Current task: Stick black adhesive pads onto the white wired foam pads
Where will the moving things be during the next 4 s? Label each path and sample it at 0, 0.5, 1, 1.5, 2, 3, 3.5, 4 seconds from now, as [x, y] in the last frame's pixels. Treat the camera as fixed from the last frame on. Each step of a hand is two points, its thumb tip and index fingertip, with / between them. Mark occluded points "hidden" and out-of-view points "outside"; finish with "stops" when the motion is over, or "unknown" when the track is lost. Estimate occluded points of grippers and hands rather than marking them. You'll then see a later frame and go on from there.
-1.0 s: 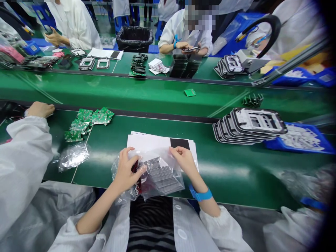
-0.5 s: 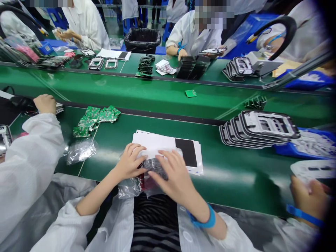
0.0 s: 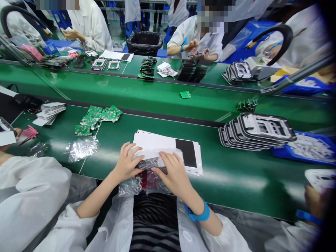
clear plastic bag of foam pads: [150, 176] [148, 178] [154, 173] [154, 173] [154, 173] [155, 173] [158, 174] [161, 170]
stack of white wired foam pads: [149, 163] [126, 152] [148, 133] [146, 126] [134, 115] [134, 120] stops
left hand: [144, 166]/[145, 158] [124, 155]/[122, 148] [146, 133]/[144, 136] [143, 125]/[143, 130] [119, 115]/[124, 117] [147, 179]/[151, 165] [160, 194]/[161, 164] [163, 186]/[162, 159]
right hand: [153, 168]/[157, 154] [152, 168]/[158, 146] [153, 151]/[168, 131] [144, 136]/[151, 112] [130, 126]/[142, 108] [183, 160]/[180, 156] [178, 187]/[173, 179] [177, 185]/[175, 188]

